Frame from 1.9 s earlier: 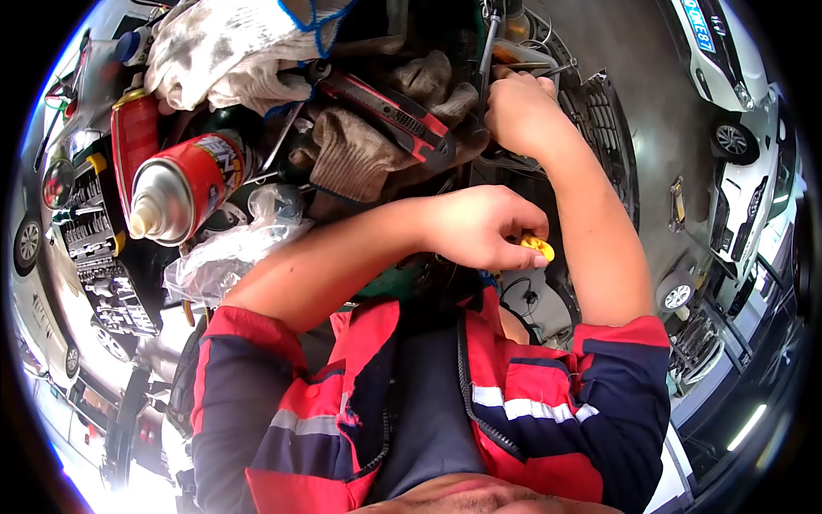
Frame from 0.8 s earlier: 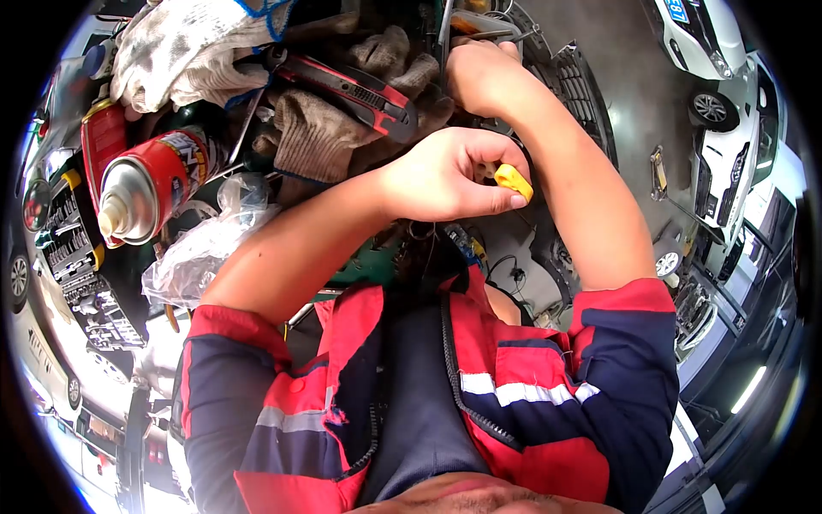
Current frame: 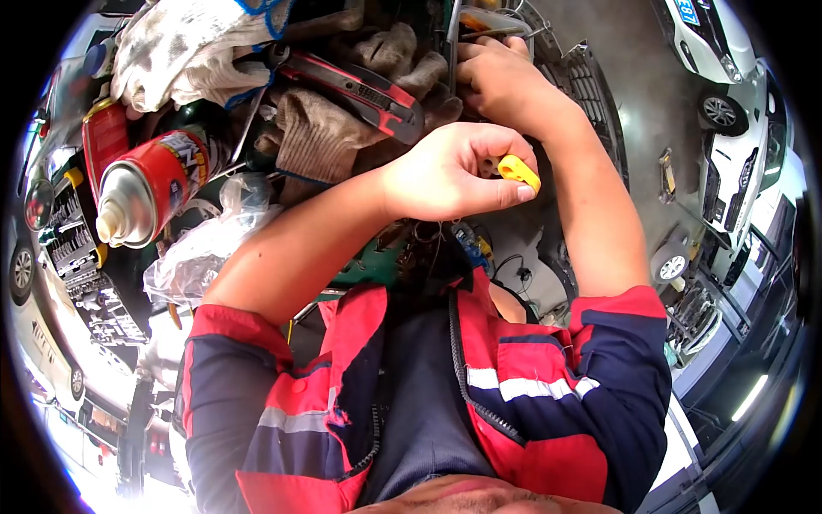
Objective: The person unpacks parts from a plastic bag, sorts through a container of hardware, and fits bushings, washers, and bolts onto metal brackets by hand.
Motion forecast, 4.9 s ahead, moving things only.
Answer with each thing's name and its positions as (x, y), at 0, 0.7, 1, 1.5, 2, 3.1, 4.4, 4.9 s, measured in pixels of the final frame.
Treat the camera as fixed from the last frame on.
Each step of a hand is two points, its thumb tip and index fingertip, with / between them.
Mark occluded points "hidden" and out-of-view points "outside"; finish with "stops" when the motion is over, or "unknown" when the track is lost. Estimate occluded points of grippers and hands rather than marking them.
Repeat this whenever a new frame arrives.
yellow plastic lever with holes: (519, 172) (519, 172) (520, 187) (499, 237) (498, 235) (509, 214) (501, 129) (501, 151)
round black washer: hidden hidden hidden hidden hidden (528, 88) (529, 124) hidden
left hand: (529, 197)/(532, 185) (526, 198)/(529, 185) (525, 216)/(526, 204) (489, 250)/(504, 236) (488, 247)/(500, 234) (505, 230)/(510, 215) (516, 149)/(509, 116) (503, 202)/(518, 183)
right hand: (467, 92)/(455, 83) (470, 85)/(461, 71) (469, 93)/(458, 79) (506, 82)/(505, 87) (471, 77)/(469, 69) (543, 97)/(535, 84) (543, 145)/(543, 130) (551, 155)/(548, 139)

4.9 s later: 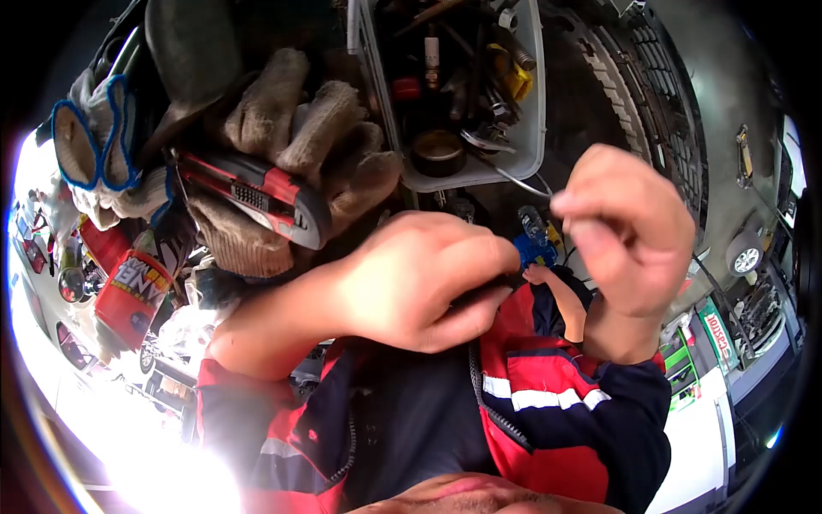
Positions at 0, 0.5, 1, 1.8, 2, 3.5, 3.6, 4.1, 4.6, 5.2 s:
yellow plastic lever with holes: (472, 227) (483, 248) (491, 264) (494, 262) hidden hidden hidden hidden hidden (492, 260)
left hand: (488, 291)/(511, 265) (477, 297)/(519, 276) (480, 304)/(523, 283) (480, 307)/(520, 281) (479, 307)/(519, 280) (477, 297)/(514, 279) stops
right hand: (566, 227)/(559, 204) (564, 142)/(540, 100) (481, 77)/(454, 44) (507, 151)/(492, 120) (503, 150)/(495, 124) (494, 95)/(498, 47) (516, 116)/(521, 70) (500, 89)/(495, 59) (472, 95)/(478, 32) (432, 103)/(420, 82)

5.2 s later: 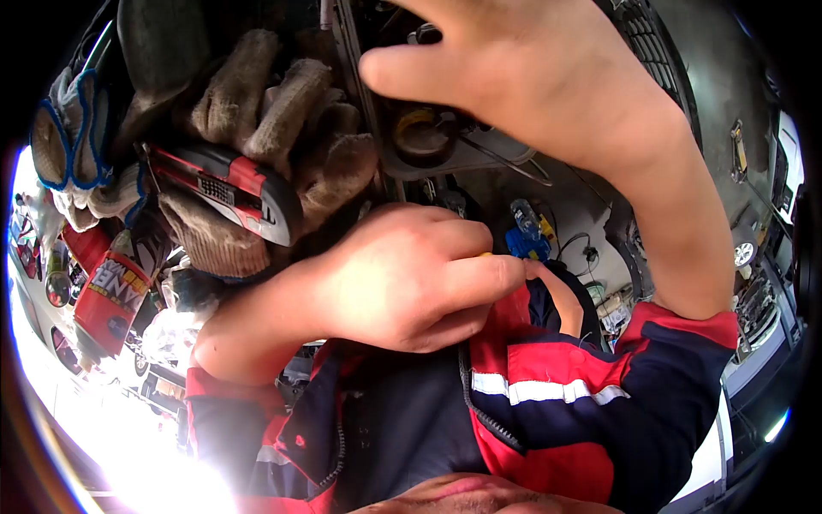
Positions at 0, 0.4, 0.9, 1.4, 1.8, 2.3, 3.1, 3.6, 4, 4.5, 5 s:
round metal pulley: (423, 136) (423, 136) (427, 78) (401, 23) (434, 34) stops
right hand: (416, 79)/(402, 56) (497, 93)/(485, 71) (528, 110)/(504, 77) (534, 105)/(490, 60) (548, 109)/(495, 54) (402, 22)/outside (459, 90)/(459, 65) (494, 108)/(491, 81) (496, 119)/(507, 98) (476, 91)/(479, 69) (612, 160)/(614, 112)

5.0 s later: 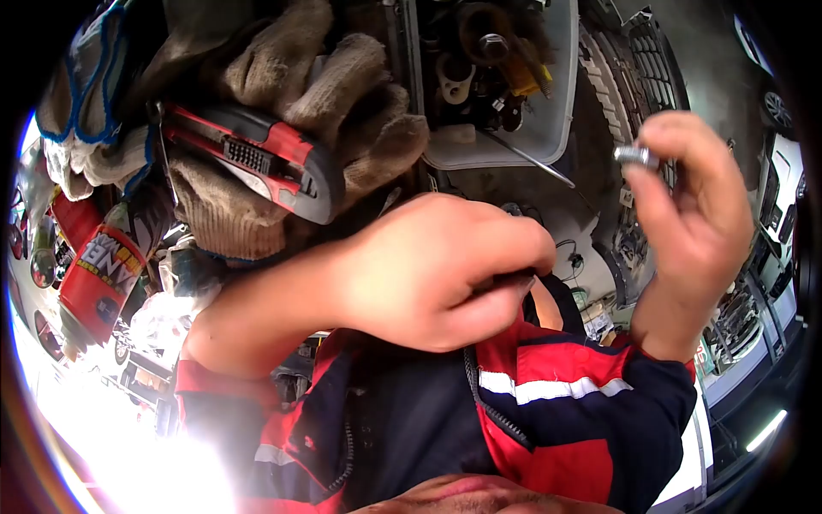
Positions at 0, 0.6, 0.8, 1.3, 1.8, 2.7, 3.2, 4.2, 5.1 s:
short silver bolt: (636, 155) (586, 209) (590, 220) (593, 155) hidden hidden hidden hidden hidden
yellow plastic block: (524, 71) (524, 71) (524, 71) (524, 71) (524, 71) (524, 71) (524, 71) (474, 30) (459, 10)
left hand: (503, 289)/(529, 277) (526, 238)/(541, 224) (528, 242)/(542, 228) (499, 299)/(525, 285) (494, 299)/(526, 283) (492, 305)/(520, 287) (497, 301)/(522, 283) stops
right hand: (633, 169)/(643, 129) (585, 224)/(598, 197) (580, 226)/(587, 204) (595, 175)/(602, 138) (585, 158)/(580, 127) (513, 163)/(554, 97) (572, 75)/(579, 48) (539, 103)/(522, 64) (557, 124)/(546, 114)

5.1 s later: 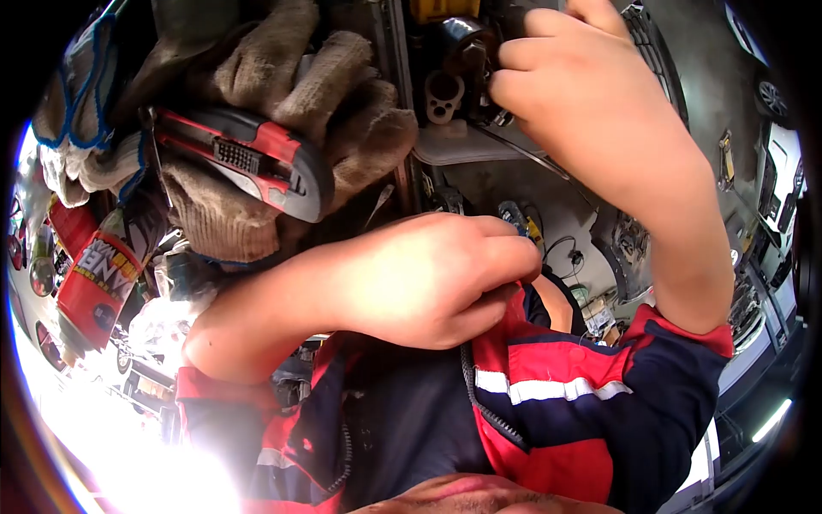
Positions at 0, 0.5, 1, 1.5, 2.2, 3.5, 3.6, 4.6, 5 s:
flat oval metal bracket: hidden hidden hidden hidden hidden outside outside outside (448, 12)
left hand: (493, 297)/(520, 279) (512, 268)/(526, 254) (507, 277)/(526, 269) (496, 304)/(523, 278) (470, 317)/(500, 300) (480, 308)/(509, 294) (480, 308)/(511, 292) (482, 304)/(507, 288) (492, 307)/(521, 283)
right hand: (547, 115)/(535, 106) (580, 148)/(569, 118) (586, 161)/(583, 120) (514, 195)/(518, 143) (508, 151)/(526, 119) (510, 114)/(479, 81) (515, 136)/(484, 101) (491, 107)/(454, 53) (504, 98)/(481, 46)

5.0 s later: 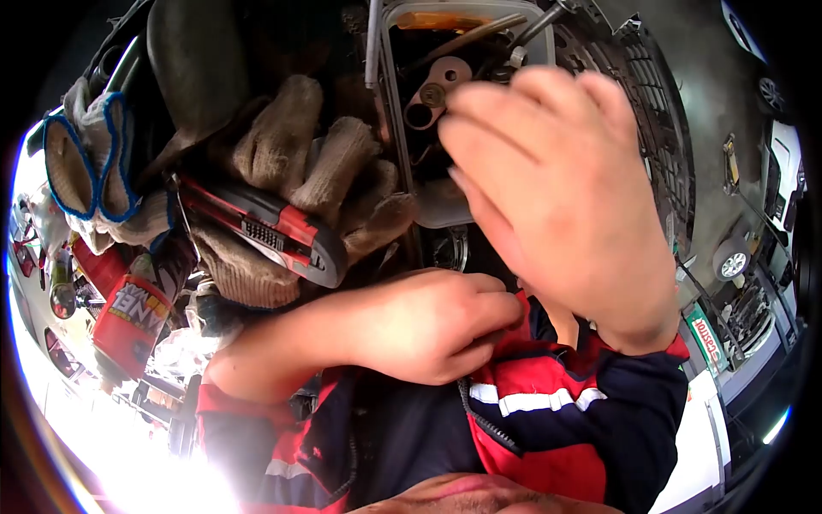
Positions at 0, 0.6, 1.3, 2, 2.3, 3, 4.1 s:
long dark flange bolt: (539, 26) (539, 26) (539, 26) (543, 69) (543, 92) (543, 85) (522, 11)
right hand: (488, 171)/(465, 127) (483, 182)/(473, 152) (443, 157)/(417, 101) (471, 117)/(470, 56) (467, 185)/(444, 132) (460, 178)/(480, 81) (422, 138)/(415, 54)

